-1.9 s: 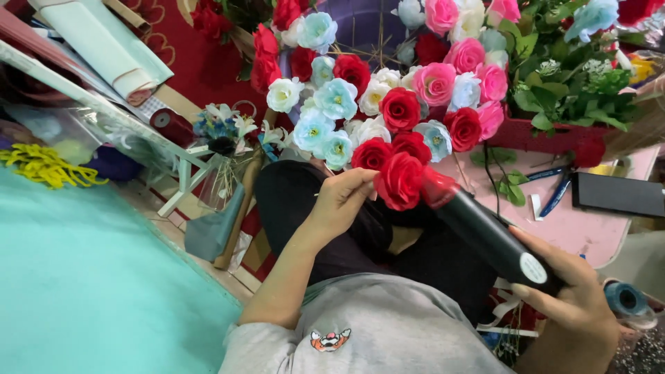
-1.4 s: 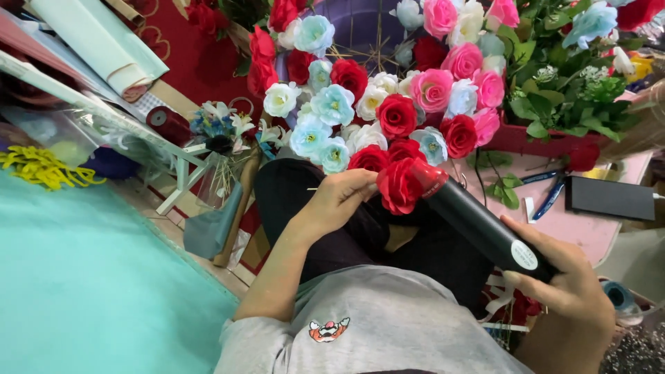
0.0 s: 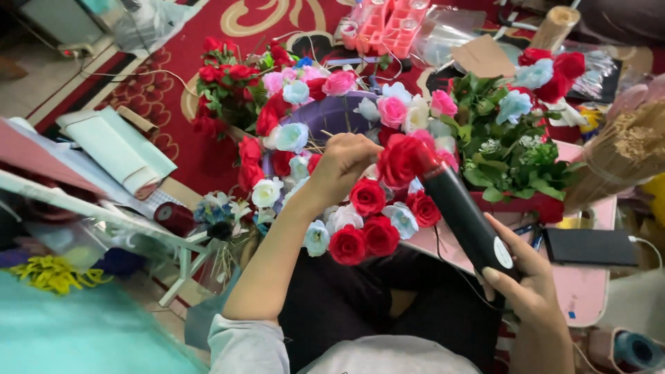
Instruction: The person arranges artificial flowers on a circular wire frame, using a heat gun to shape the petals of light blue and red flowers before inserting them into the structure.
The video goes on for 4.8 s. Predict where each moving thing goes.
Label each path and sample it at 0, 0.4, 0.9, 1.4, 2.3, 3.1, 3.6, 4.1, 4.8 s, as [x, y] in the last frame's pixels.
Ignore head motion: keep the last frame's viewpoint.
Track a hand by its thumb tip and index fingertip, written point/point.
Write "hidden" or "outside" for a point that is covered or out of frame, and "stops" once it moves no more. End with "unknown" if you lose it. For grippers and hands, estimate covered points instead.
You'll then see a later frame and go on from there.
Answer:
red artificial rose: [399, 161] [400, 165] [404, 178] [421, 200] [415, 194] [411, 187] [407, 187] [424, 182] [409, 173]
black heat gun with red nozzle: [464, 218] [495, 248] [487, 237] [518, 304] [497, 260] [479, 241] [483, 244] [528, 286] [494, 246]
left hand: [380, 154]/[386, 158] [378, 158]/[385, 164] [381, 170]/[392, 172] [398, 183]/[408, 188] [388, 173]/[400, 188] [389, 174]/[399, 179] [386, 171]/[392, 178] [395, 179]/[406, 180] [383, 164]/[401, 164]
right hand: [484, 269]/[486, 215] [527, 300]/[516, 245] [517, 296]/[514, 238] [560, 353]/[545, 302] [530, 313]/[518, 260] [509, 290]/[500, 238] [517, 301]/[510, 244] [568, 337]/[547, 285] [528, 301]/[520, 243]

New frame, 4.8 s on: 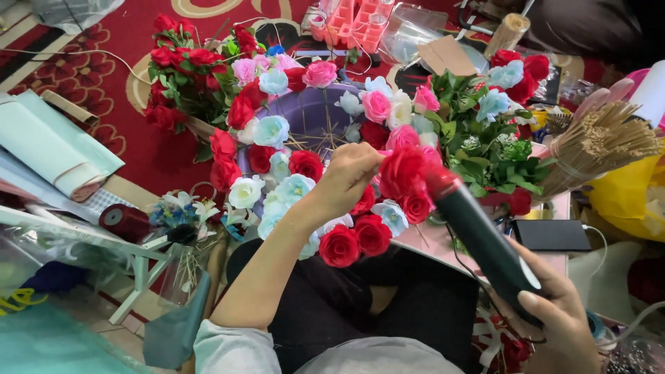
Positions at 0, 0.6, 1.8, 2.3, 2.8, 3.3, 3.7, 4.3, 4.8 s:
red artificial rose: [402, 172] [414, 189] [412, 192] [405, 205] [410, 204] [409, 206] [407, 205] [410, 209] [405, 214]
black heat gun with red nozzle: [485, 242] [499, 247] [472, 275] [463, 279] [466, 294] [462, 286] [473, 287] [477, 288] [477, 279]
left hand: [375, 163]/[395, 163] [380, 169]/[405, 179] [380, 186]/[399, 173] [375, 198]/[389, 186] [379, 199]/[392, 187] [378, 202]/[392, 192] [374, 200]/[385, 188] [377, 207]/[389, 194] [369, 207]/[382, 198]
right hand: [523, 294]/[507, 238] [536, 299]/[520, 244] [504, 326]/[492, 277] [492, 333]/[479, 276] [507, 370]/[481, 288] [492, 351]/[478, 284] [511, 350]/[491, 286] [511, 345]/[492, 282] [508, 350]/[495, 281]

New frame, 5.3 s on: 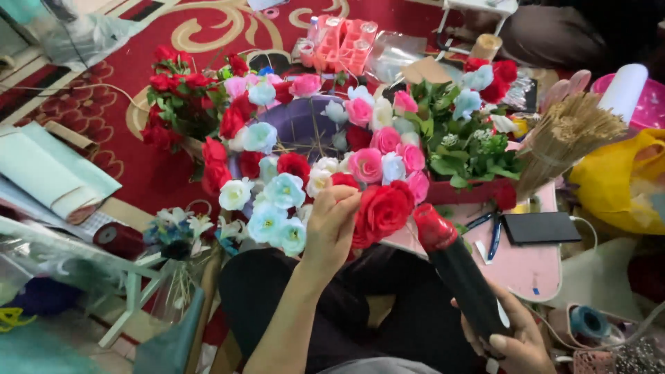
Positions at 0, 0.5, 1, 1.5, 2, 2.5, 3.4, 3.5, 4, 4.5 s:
red artificial rose: [386, 210] [391, 204] [359, 213] [363, 218] [317, 238] [358, 223] [385, 191] [387, 194] [382, 192] [392, 189]
black heat gun with red nozzle: [464, 280] [469, 269] [462, 271] [463, 273] [455, 271] [453, 266] [460, 266] [460, 263] [446, 268] [456, 262]
left hand: [356, 206]/[365, 198] [367, 199]/[374, 190] [356, 206]/[353, 192] [369, 213]/[360, 194] [352, 219]/[337, 199] [363, 214]/[354, 199] [360, 187]/[367, 178] [365, 187]/[372, 178] [365, 191]/[371, 176] [372, 188]/[376, 175]
right hand: [494, 329]/[481, 276] [499, 325]/[488, 271] [490, 321]/[478, 274] [492, 324]/[476, 267] [482, 325]/[475, 275] [477, 322]/[475, 273] [494, 317]/[469, 265] [493, 326]/[470, 268] [484, 327]/[461, 267] [488, 324]/[473, 265]

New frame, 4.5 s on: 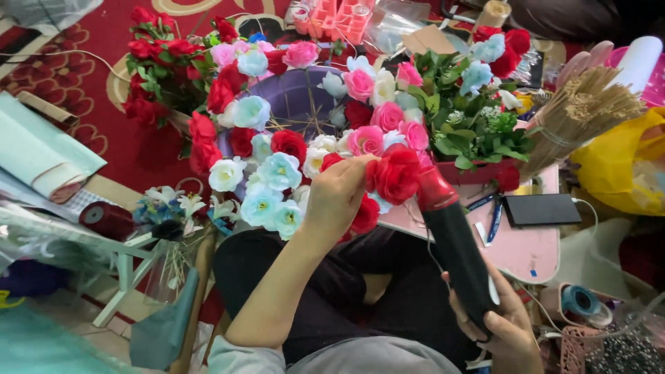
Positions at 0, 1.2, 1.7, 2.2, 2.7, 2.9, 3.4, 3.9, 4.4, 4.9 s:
red artificial rose: [395, 173] [402, 184] [399, 176] [399, 186] [403, 190] [397, 182] [398, 184] [400, 191] [393, 181] [392, 182]
left hand: [373, 172]/[378, 158] [379, 177]/[393, 164] [376, 172]/[380, 161] [381, 178]/[379, 175] [383, 182]/[386, 180] [369, 169]/[377, 171] [366, 168]/[376, 173] [380, 182]/[387, 181] [363, 165]/[381, 169] [366, 168]/[379, 172]
right hand: [491, 314]/[476, 252] [500, 294]/[487, 245] [502, 299]/[486, 248] [494, 295]/[480, 249] [492, 290]/[480, 241] [506, 300]/[489, 251] [478, 300]/[484, 250] [496, 295]/[477, 241] [496, 297]/[479, 240] [489, 289]/[474, 233]

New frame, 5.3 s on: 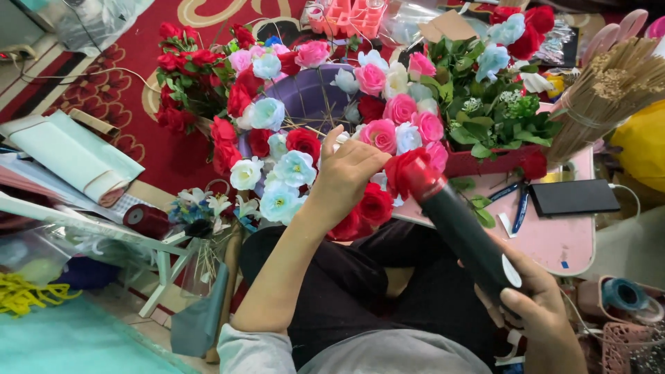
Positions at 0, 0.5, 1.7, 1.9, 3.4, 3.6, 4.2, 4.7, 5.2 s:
red artificial rose: [402, 171] [400, 164] [399, 168] [403, 171] [416, 181] [409, 173] [412, 178] [408, 167] [409, 169]
black heat gun with red nozzle: [464, 235] [459, 250] [468, 235] [473, 230] [480, 230] [490, 240] [478, 231] [475, 236] [463, 237]
left hand: [377, 159]/[389, 162] [368, 158]/[381, 158] [377, 160]/[385, 155] [377, 163]/[387, 156] [389, 170]/[403, 167] [381, 163]/[394, 154] [387, 167]/[404, 163] [382, 162]/[395, 154] [381, 164]/[390, 155]
right hand: [504, 287]/[487, 230] [498, 297]/[478, 243] [507, 288]/[491, 233] [508, 286]/[495, 230] [511, 281]/[504, 226] [523, 291]/[509, 230] [512, 285]/[499, 229] [505, 285]/[494, 233] [498, 292]/[487, 237]

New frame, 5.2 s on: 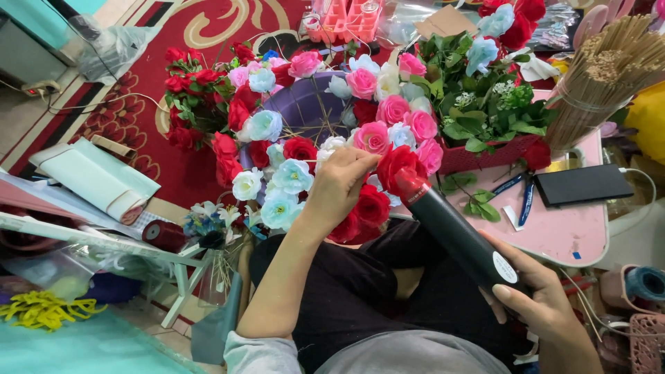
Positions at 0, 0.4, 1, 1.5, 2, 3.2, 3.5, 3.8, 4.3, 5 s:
red artificial rose: [399, 168] [391, 164] [399, 175] [397, 162] [383, 133] [383, 131] [393, 139] [372, 123] [394, 134] [378, 134]
black heat gun with red nozzle: [458, 233] [485, 223] [469, 227] [471, 239] [481, 241] [480, 221] [461, 215] [484, 217] [460, 219] [477, 220]
left hand: [371, 166]/[379, 156] [363, 165]/[373, 154] [374, 169]/[385, 169] [370, 163]/[384, 158] [363, 156]/[373, 139] [364, 160]/[371, 145] [371, 168]/[377, 148] [364, 155]/[374, 151] [381, 167]/[387, 158] [362, 162]/[367, 151]
right hand: [495, 287]/[483, 232] [524, 281]/[511, 222] [498, 275]/[491, 222] [510, 294]/[498, 240] [513, 294]/[505, 238] [512, 278]/[505, 222] [496, 271]/[488, 218] [512, 274]/[507, 218] [486, 269]/[480, 218] [508, 279]/[503, 223]

